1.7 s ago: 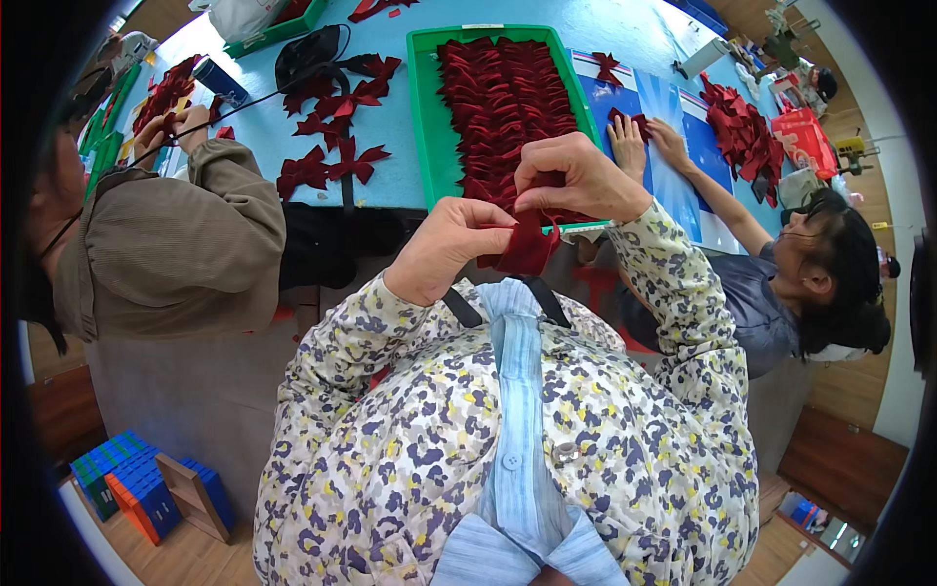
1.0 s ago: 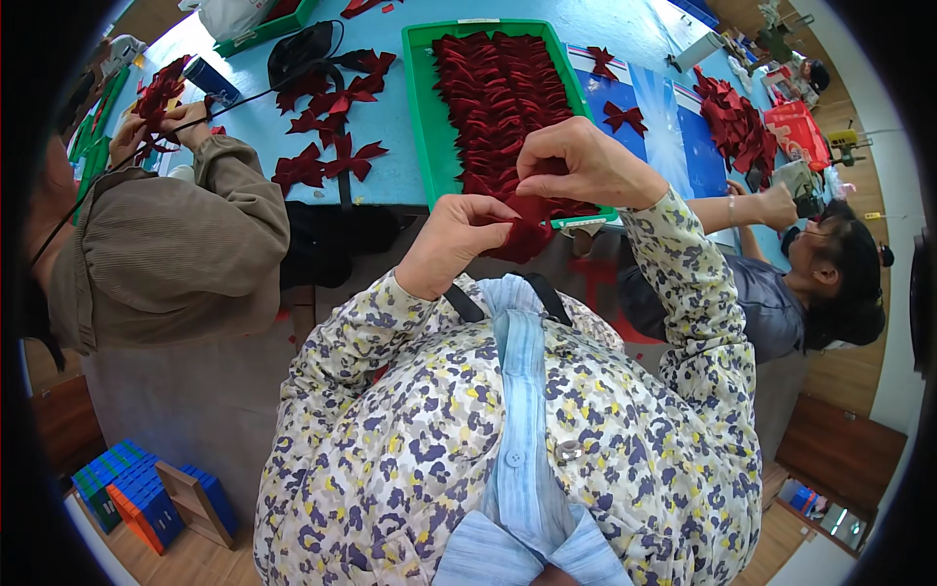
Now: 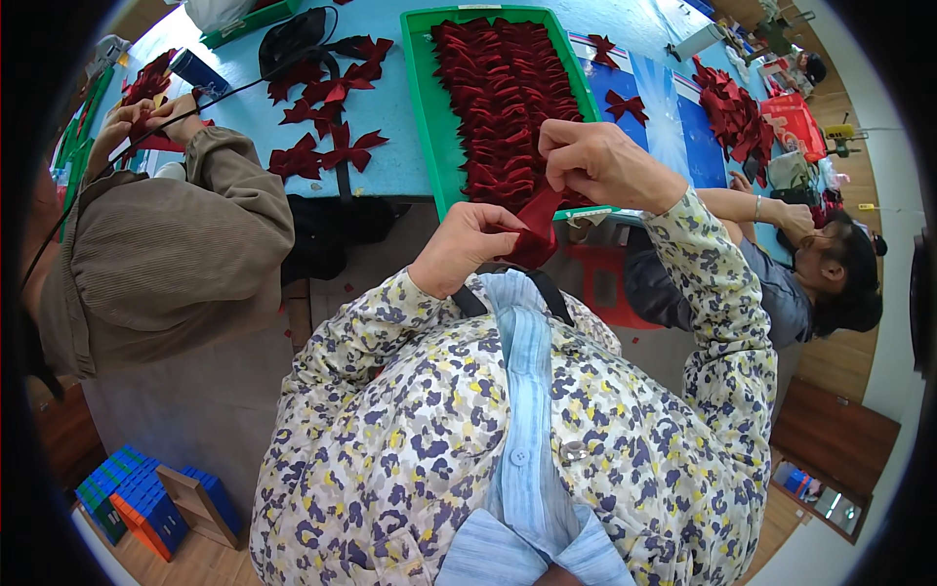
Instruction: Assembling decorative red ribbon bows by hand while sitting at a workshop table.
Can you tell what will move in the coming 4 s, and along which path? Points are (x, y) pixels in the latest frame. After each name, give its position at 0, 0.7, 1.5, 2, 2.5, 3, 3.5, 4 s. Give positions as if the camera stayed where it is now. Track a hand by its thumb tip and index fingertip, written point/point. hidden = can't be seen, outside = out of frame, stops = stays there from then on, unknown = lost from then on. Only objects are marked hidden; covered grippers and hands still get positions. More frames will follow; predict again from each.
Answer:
dark red velvet ribbon strip: (536, 231) (535, 246) (538, 251) (534, 236) (499, 223) (444, 206) (436, 180) (466, 166)
left hand: (522, 241)/(530, 235) (521, 255)/(529, 251) (524, 257)/(537, 251) (524, 251)/(532, 245) (488, 231)/(494, 222) (433, 211)/(437, 207) (420, 165)/(426, 158) (434, 151)/(445, 143)
right hand: (574, 179)/(570, 180) (559, 206)/(561, 203) (561, 208)/(556, 205) (544, 191)/(543, 185) (512, 193)/(506, 186) (450, 258)/(433, 236) (461, 241)/(446, 208) (477, 258)/(468, 241)

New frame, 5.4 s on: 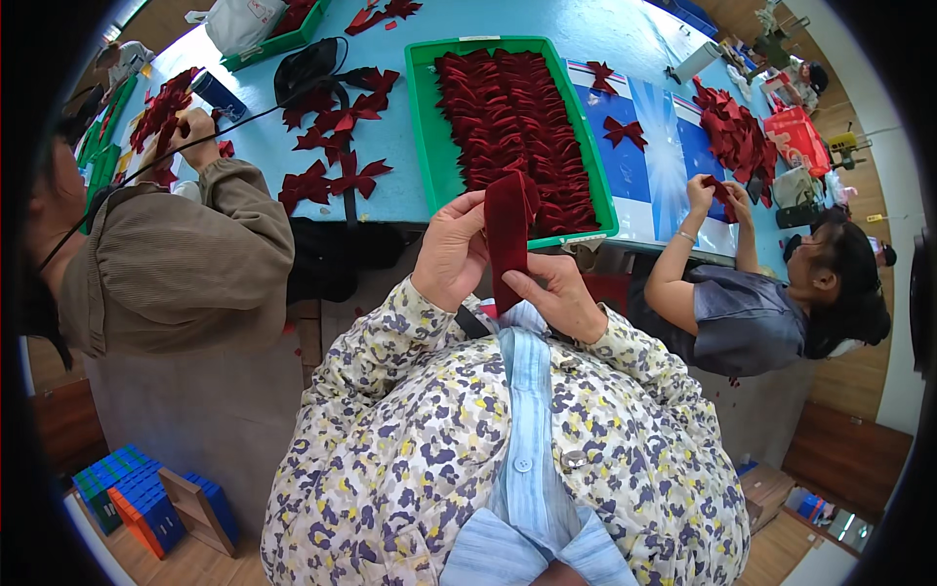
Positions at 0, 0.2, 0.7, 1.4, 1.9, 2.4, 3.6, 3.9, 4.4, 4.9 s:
dark red velvet ribbon strip: (508, 227) (511, 227) (549, 227) (545, 231) (530, 248) (518, 256) (513, 262) (513, 240) (516, 231) (536, 223)
left hand: (491, 200)/(503, 190) (493, 202)/(503, 190) (530, 218)/(539, 200) (533, 223)/(541, 211) (522, 241)/(529, 232) (512, 249)/(518, 244) (493, 251)/(493, 241) (491, 253)/(482, 237) (502, 234)/(496, 215) (521, 227)/(520, 213)
right hand: (507, 278)/(499, 269) (530, 300)/(525, 288) (584, 215)/(575, 194) (575, 227)/(563, 210) (538, 249)/(531, 228) (521, 257)/(515, 247) (511, 257)/(502, 254) (517, 235)/(509, 233) (529, 225)/(525, 212) (547, 223)/(542, 208)

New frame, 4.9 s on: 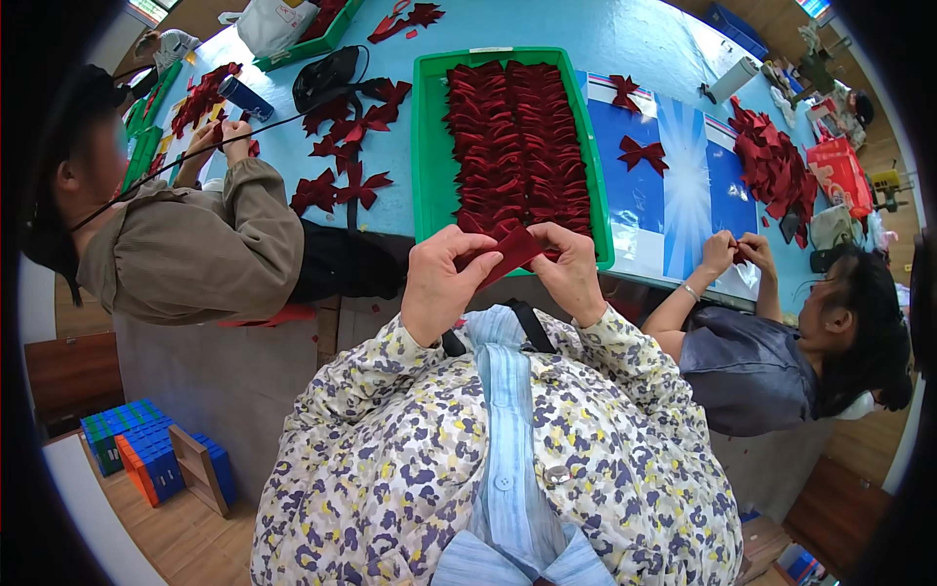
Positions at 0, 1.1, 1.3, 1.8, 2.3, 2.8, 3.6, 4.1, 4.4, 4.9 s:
dark red velvet ribbon strip: (511, 252) (487, 252) (482, 267) (408, 360) (349, 362) (341, 376) (394, 280) (519, 291) (513, 294) (501, 290)
left hand: (493, 257)/(493, 241) (467, 254)/(472, 255) (450, 285)/(456, 278) (373, 400)/(387, 378) (319, 388)/(332, 380) (317, 396)/(328, 388) (365, 303)/(369, 286) (508, 310)/(509, 298) (498, 313)/(502, 302) (484, 281)/(476, 275)
right hand: (525, 251)/(521, 236) (514, 243)/(501, 237) (513, 251)/(493, 248) (456, 323)/(440, 319) (383, 328)/(370, 325) (377, 349)/(362, 345) (422, 263)/(408, 265) (540, 279)/(527, 280) (534, 283)/(522, 284) (517, 292)/(503, 295)

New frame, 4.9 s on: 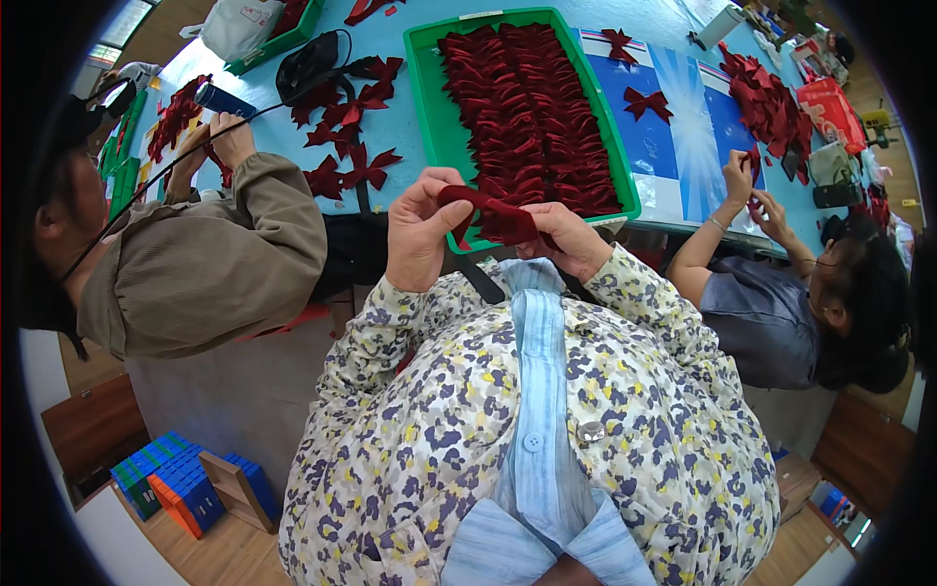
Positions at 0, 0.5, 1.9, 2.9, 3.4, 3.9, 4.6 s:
dark red velvet ribbon strip: (495, 218) (472, 221) (431, 225) (431, 221) (437, 219) (450, 218) (451, 202)
left hand: (472, 207)/(461, 202) (432, 180)/(419, 174) (402, 238)/(405, 232) (411, 234)/(408, 228) (419, 232)/(419, 226) (430, 233)/(431, 222) (440, 219)/(432, 211)
right hand: (515, 221)/(500, 227) (486, 226)/(474, 236) (440, 224)/(437, 232) (437, 218)/(434, 225) (445, 217)/(440, 224) (456, 214)/(455, 223) (456, 197)/(453, 206)

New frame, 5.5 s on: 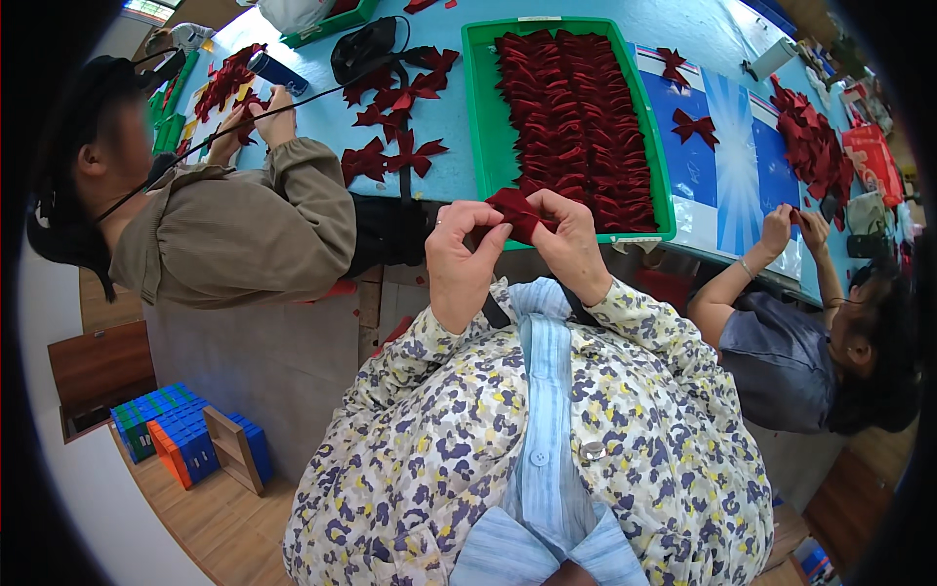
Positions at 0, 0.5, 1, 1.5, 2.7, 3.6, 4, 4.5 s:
dark red velvet ribbon strip: (514, 214) (507, 214) (517, 219) (518, 219) (511, 219) (503, 224) (511, 233) (496, 259)
left hand: (504, 228)/(497, 221) (498, 227)/(484, 209) (509, 238)/(508, 230) (507, 237)/(502, 226) (500, 231)/(487, 216) (502, 249)/(500, 236) (499, 254)/(501, 243) (472, 252)/(477, 241)
right hand: (520, 219)/(516, 216) (511, 222)/(511, 211) (524, 223)/(523, 214) (520, 227)/(525, 215) (513, 225)/(514, 208) (504, 230)/(506, 215) (510, 239)/(505, 231) (501, 258)/(491, 246)

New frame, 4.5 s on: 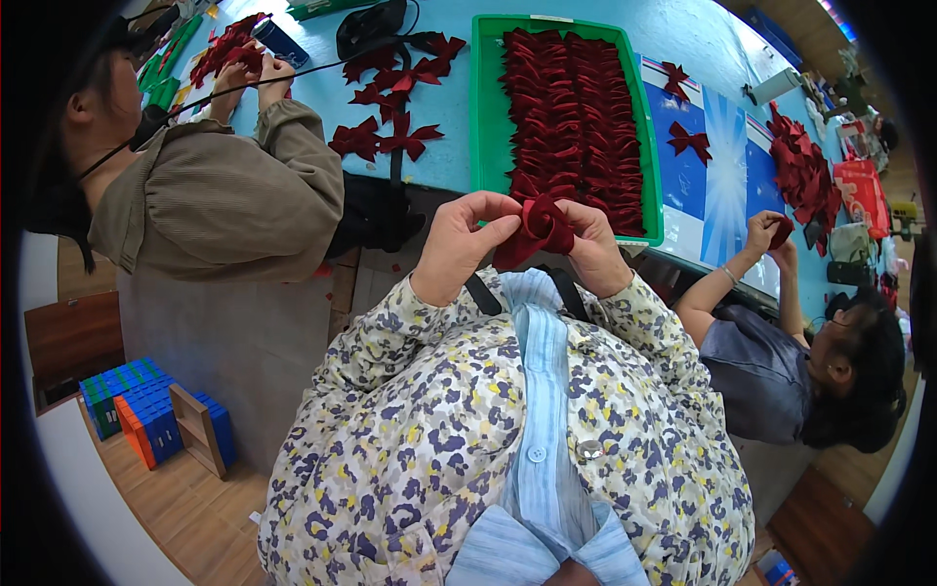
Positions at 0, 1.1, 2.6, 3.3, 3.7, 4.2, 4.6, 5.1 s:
dark red velvet ribbon strip: (537, 230) (519, 233) (544, 202) (547, 197) (546, 200) (540, 208) (545, 217) (540, 223)
left hand: (515, 219)/(519, 209) (501, 224)/(497, 219) (509, 221)/(517, 210) (535, 169)/(526, 146) (526, 150)/(505, 136) (526, 137)/(507, 144) (525, 143)/(520, 136) (514, 176)/(516, 158)
right hand: (542, 231)/(531, 217) (523, 233)/(517, 226) (570, 203)/(560, 202) (550, 226)/(540, 221) (548, 233)/(531, 222) (543, 240)/(527, 233) stops

